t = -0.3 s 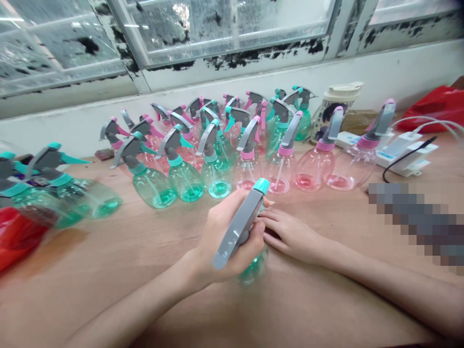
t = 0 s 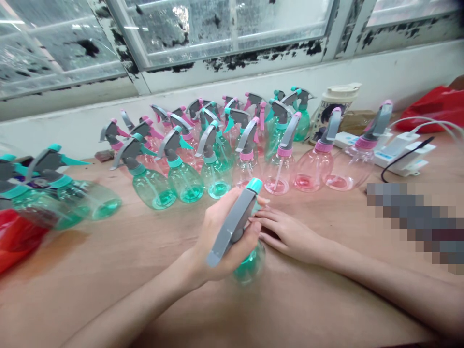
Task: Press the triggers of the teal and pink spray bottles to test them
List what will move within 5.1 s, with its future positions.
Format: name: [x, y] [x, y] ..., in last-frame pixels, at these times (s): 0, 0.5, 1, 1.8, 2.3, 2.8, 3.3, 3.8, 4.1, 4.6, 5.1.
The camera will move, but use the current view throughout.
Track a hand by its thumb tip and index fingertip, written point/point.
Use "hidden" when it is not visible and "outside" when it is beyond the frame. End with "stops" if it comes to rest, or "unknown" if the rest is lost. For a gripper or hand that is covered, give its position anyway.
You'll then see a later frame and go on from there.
teal spray bottle with grey trigger head: [245, 247] [248, 248] [217, 239] [213, 226] [214, 227] [214, 226] [213, 231] [219, 226] [214, 231] [112, 235] [107, 208]
left hand: [258, 223]/[265, 212] [260, 224]/[268, 200] [227, 222]/[243, 195] [221, 201]/[229, 186] [223, 202]/[230, 182] [224, 201]/[229, 183] [224, 206]/[232, 192] [226, 222]/[224, 199] [226, 236]/[221, 212] [123, 238]/[109, 225] [117, 206]/[101, 201]
right hand: [258, 236]/[247, 223] [258, 236]/[248, 224] [260, 235]/[249, 222] [259, 232]/[254, 216] unknown

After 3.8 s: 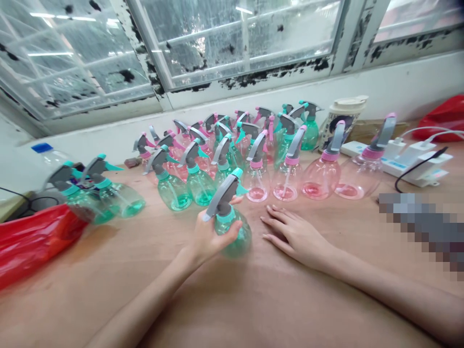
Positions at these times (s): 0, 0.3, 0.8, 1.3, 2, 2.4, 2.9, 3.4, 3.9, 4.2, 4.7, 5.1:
teal spray bottle with grey trigger head: [231, 225] [227, 229] [143, 228] [139, 206] [145, 196] [146, 194] [145, 188] stops
teal spray bottle with grey trigger head: [171, 186] [171, 186] [171, 186] [171, 186] [171, 186] [173, 188] [167, 210] [183, 268] [249, 268] [242, 256] [239, 233] [239, 229]
left hand: [238, 221]/[236, 201] [238, 234]/[233, 213] [151, 232]/[139, 221] [145, 205]/[132, 200] [147, 191]/[135, 189] [150, 190]/[135, 185] [115, 205]/[100, 194] [192, 267]/[185, 215] [263, 237]/[267, 217] [250, 228]/[261, 209] [244, 214]/[254, 206] [245, 213]/[255, 202]
right hand: [267, 236]/[262, 220] [267, 237]/[262, 220] [266, 237]/[262, 222] [213, 224]/[215, 214] [160, 196]/[172, 175] [162, 190]/[177, 177] [154, 222]/[167, 196] [178, 290]/[189, 251] [258, 289]/[249, 238] [277, 244]/[268, 223] [272, 232]/[262, 218] [273, 232]/[262, 218]

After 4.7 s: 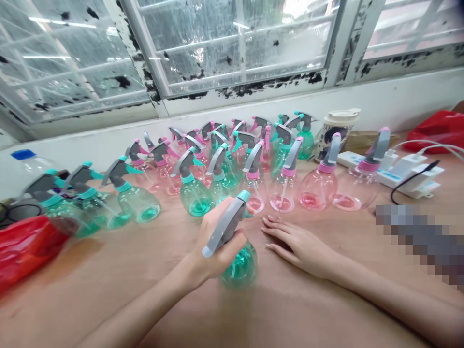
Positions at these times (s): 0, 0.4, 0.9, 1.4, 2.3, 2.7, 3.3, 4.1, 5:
left hand: [242, 231]/[253, 223] [242, 230]/[253, 218] [247, 228]/[259, 208] [248, 226]/[252, 215] [249, 225]/[255, 212] [250, 224]/[256, 209] [250, 222]/[252, 220] [249, 223]/[256, 209] [250, 222]/[252, 216]
right hand: [271, 247]/[260, 231] [272, 247]/[260, 231] [274, 248]/[262, 232] [275, 248]/[262, 232] [277, 243]/[263, 233] [278, 241]/[263, 232] [275, 249]/[262, 230] [275, 253]/[263, 228] [276, 246]/[262, 232]

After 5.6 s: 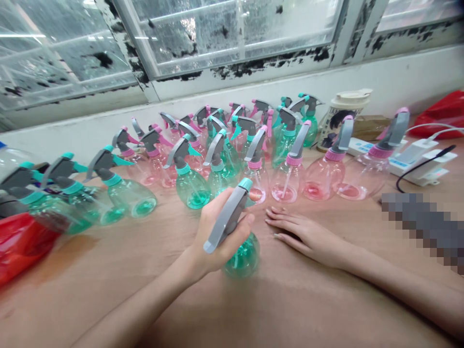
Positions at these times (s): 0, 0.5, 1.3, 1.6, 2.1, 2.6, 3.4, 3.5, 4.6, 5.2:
teal spray bottle with grey trigger head: [239, 243] [239, 243] [239, 243] [239, 244] [240, 244] [217, 240] [157, 204] [159, 201] [158, 188] [158, 188]
teal spray bottle with grey trigger head: [191, 180] [191, 180] [191, 180] [191, 180] [191, 180] [191, 180] [178, 189] [178, 189] [178, 196] [171, 324]
left hand: [253, 217]/[253, 209] [253, 219]/[259, 204] [255, 215]/[255, 217] [257, 219]/[259, 203] [255, 220]/[249, 194] [226, 234]/[221, 222] [158, 192]/[151, 193] [162, 189]/[153, 189] [143, 205]/[128, 187] [205, 278]/[199, 221]
right hand: [277, 237]/[264, 223] [277, 237]/[264, 223] [278, 238]/[263, 225] [277, 237]/[264, 225] [277, 236]/[262, 223] [276, 237]/[262, 223] [190, 197]/[194, 177] [183, 194]/[190, 171] [174, 193]/[188, 177] [177, 303]/[197, 263]

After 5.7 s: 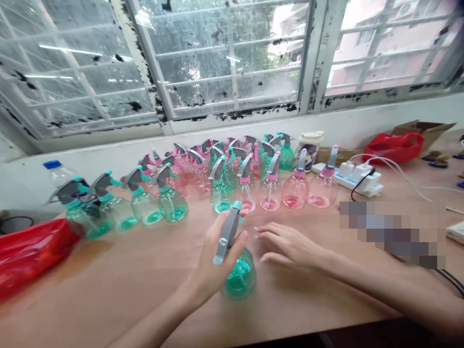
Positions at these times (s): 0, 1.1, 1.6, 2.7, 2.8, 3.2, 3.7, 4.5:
teal spray bottle with grey trigger head: [236, 263] [236, 213] [235, 211] [232, 212] stops
left hand: [246, 231]/[248, 216] [243, 214]/[248, 202] [243, 211]/[245, 197] [242, 212]/[243, 210] [242, 212]/[244, 203] [241, 211]/[243, 197] stops
right hand: [261, 261]/[256, 241] [256, 237]/[247, 229] stops

